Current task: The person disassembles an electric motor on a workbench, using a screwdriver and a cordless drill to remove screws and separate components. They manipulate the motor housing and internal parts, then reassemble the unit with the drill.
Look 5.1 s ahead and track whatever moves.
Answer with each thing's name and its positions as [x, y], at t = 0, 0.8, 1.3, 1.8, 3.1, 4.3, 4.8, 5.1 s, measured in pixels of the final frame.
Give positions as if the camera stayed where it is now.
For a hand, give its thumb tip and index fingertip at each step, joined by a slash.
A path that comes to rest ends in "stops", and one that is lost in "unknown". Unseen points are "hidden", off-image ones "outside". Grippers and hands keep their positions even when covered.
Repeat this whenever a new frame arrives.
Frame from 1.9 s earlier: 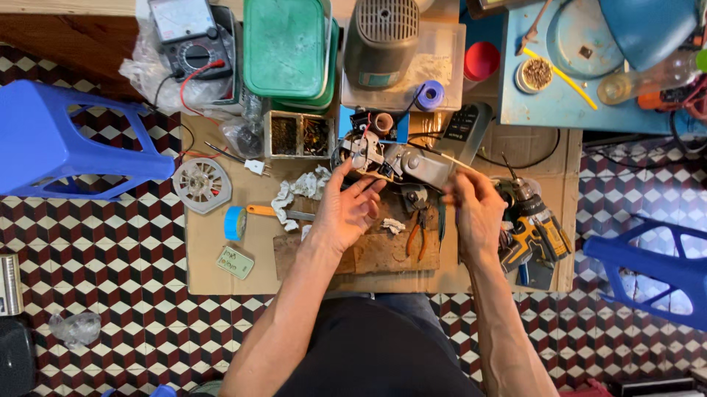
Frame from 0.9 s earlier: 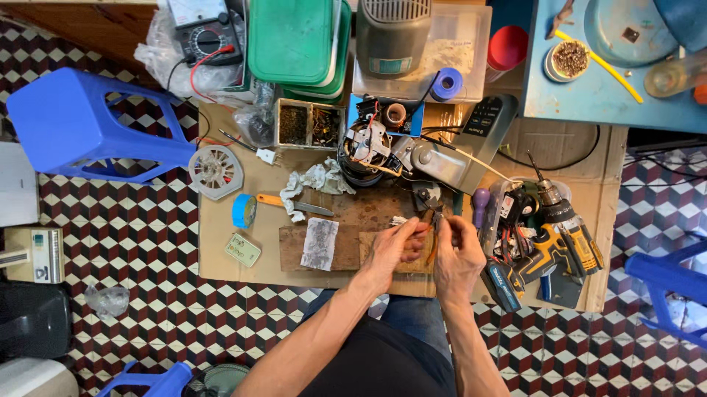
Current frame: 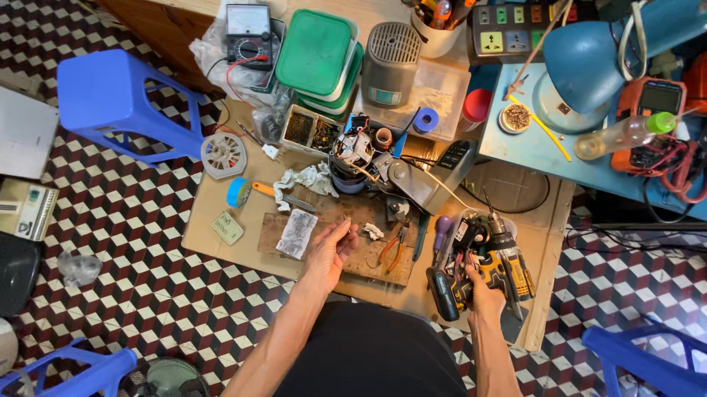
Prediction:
yellow and black cordless drill: [509, 266] [476, 265] [441, 233] [433, 229] [387, 159] [391, 154] [389, 158] [398, 164]
left hand: [344, 225]/[342, 226] [345, 187]/[348, 189] [341, 180]/[347, 185] [346, 180]/[350, 183] [344, 174]/[350, 175] [348, 178]/[323, 125] stops
right hand: [469, 269]/[476, 269] [439, 288]/[452, 266] [405, 254]/[422, 244] [399, 254]/[411, 236] [360, 190]/[376, 170] [361, 178]/[371, 173] [361, 178]/[369, 162] [370, 185]/[379, 177]

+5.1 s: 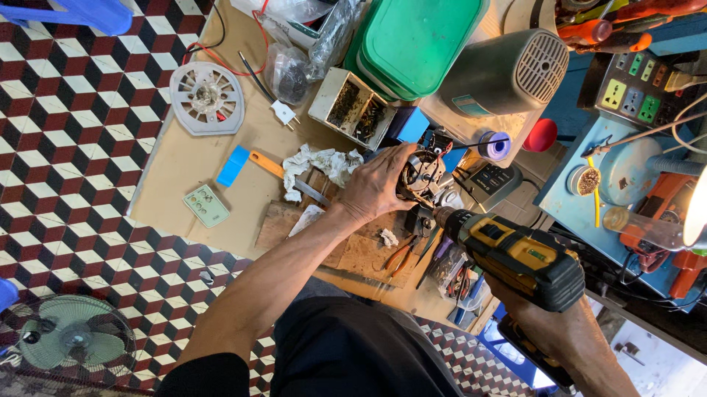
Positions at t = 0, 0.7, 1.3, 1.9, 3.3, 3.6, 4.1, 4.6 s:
yellow and black cordless drill: [517, 256] [520, 252] [517, 250] [504, 252] [540, 330] [502, 328] [470, 331] [481, 326]
left hand: [413, 210]/[407, 142] [412, 209]/[406, 142] [413, 209]/[407, 142] [413, 212]/[410, 145] [411, 231]/[404, 229] [399, 233]/[400, 224] [378, 199]/[388, 198] [392, 191]/[387, 185]
right hand: [489, 281]/[492, 265] [487, 274]/[490, 261] [483, 277]/[489, 255] [484, 284]/[498, 264] [505, 334]/[515, 314] [474, 333]/[486, 310] [426, 339]/[445, 315] [439, 337]/[457, 312]

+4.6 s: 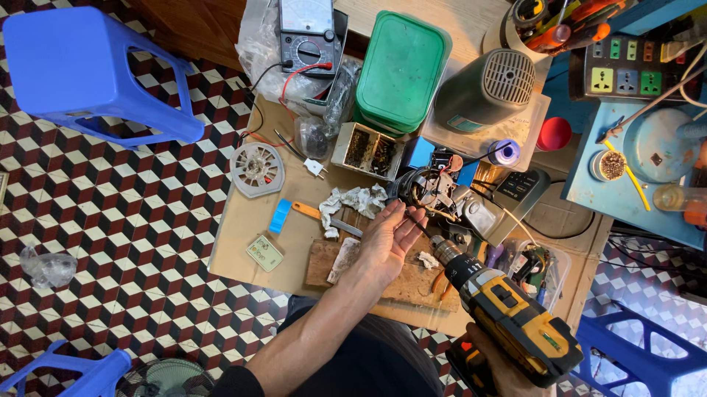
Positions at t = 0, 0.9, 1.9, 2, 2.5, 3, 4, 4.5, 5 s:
yellow and black cordless drill: [516, 319] [499, 289] [494, 260] [494, 251] [464, 212] [476, 202] [443, 221] stops
left hand: [400, 205]/[398, 202] [408, 204]/[416, 203] [404, 199]/[410, 197] [404, 198]/[409, 196] [421, 222]/[412, 163] [421, 221]/[418, 160] [420, 221]/[410, 155] [418, 224]/[408, 154] [417, 216]/[408, 153]
right hand: [475, 335]/[490, 310] [488, 320]/[480, 295] [461, 282]/[474, 271] [460, 273]/[476, 260] [441, 243]/[454, 228] [445, 236]/[456, 225] [420, 244]/[439, 238] [423, 251]/[444, 241] [418, 244]/[440, 235]

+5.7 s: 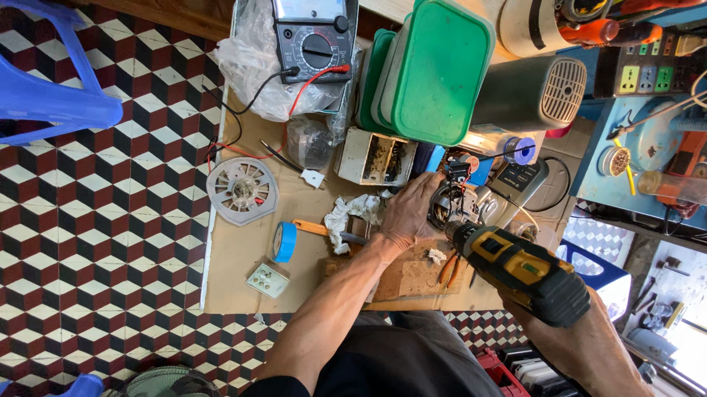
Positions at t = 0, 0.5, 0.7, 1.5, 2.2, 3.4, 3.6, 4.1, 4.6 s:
yellow and black cordless drill: [525, 272] [526, 271] [521, 272] [610, 367] [618, 336] [600, 353] [598, 356] [602, 345] [607, 355]
left hand: [452, 245]/[440, 171] [441, 228]/[444, 171] [454, 238]/[441, 174] [450, 282]/[445, 270] [483, 261]/[476, 257] [497, 284]/[494, 269] [488, 270]/[490, 273] [505, 259]/[503, 263] [519, 251]/[521, 250]
right hand: [502, 298]/[513, 283] [504, 299]/[514, 278] [507, 306]/[518, 279] [574, 386]/[581, 353] [601, 357]/[603, 336] [557, 367]/[566, 337] [553, 372]/[562, 341] [564, 364]/[566, 338] [576, 361]/[579, 339]

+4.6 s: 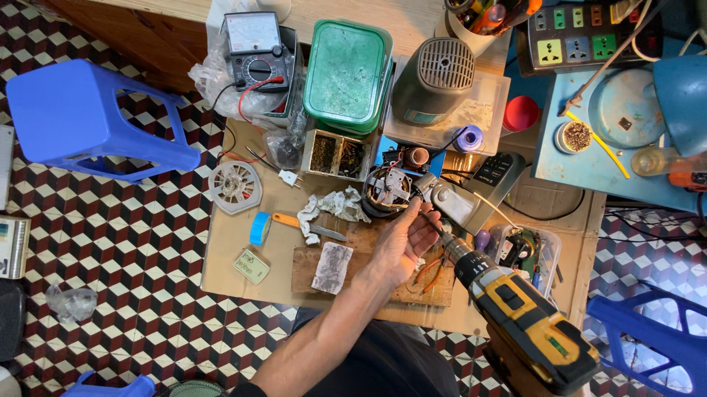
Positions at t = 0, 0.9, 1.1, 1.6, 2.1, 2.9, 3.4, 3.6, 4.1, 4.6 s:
yellow and black cordless drill: [528, 322] [503, 232] [494, 206] [455, 157] [458, 149] [456, 149] [452, 148] [448, 150] [434, 160] [454, 178]
left hand: [413, 203]/[425, 208] [418, 185]/[427, 178] [415, 181]/[424, 172] [414, 203]/[367, 164] [412, 194]/[372, 153] [416, 193]/[373, 149] [418, 193]/[377, 149] [419, 193]/[378, 148] [415, 195]/[375, 148] [415, 196]/[366, 151]
right hand: [492, 328]/[496, 304] [483, 265]/[484, 245] [471, 236]/[483, 208] [450, 201]/[454, 177] [453, 190]/[460, 171] [457, 187]/[471, 172] [464, 189]/[480, 180] [463, 187]/[472, 173] [458, 187]/[455, 164] [463, 212]/[475, 200]

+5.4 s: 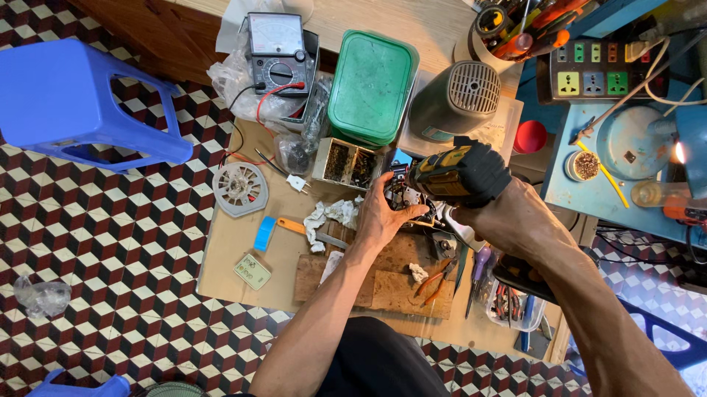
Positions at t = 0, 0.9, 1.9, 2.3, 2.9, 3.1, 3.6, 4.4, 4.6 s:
yellow and black cordless drill: [461, 173] [436, 159] [430, 176] [421, 188] [503, 280] [495, 272] [498, 273] [456, 253] [454, 253]
right hand: [450, 213]/[460, 195] [449, 194]/[451, 169] [451, 182]/[431, 154] [447, 200]/[425, 165] [474, 309]/[481, 291] [470, 304]/[476, 286] [470, 303]/[475, 292] [443, 285]/[455, 266] [462, 281]/[465, 244]

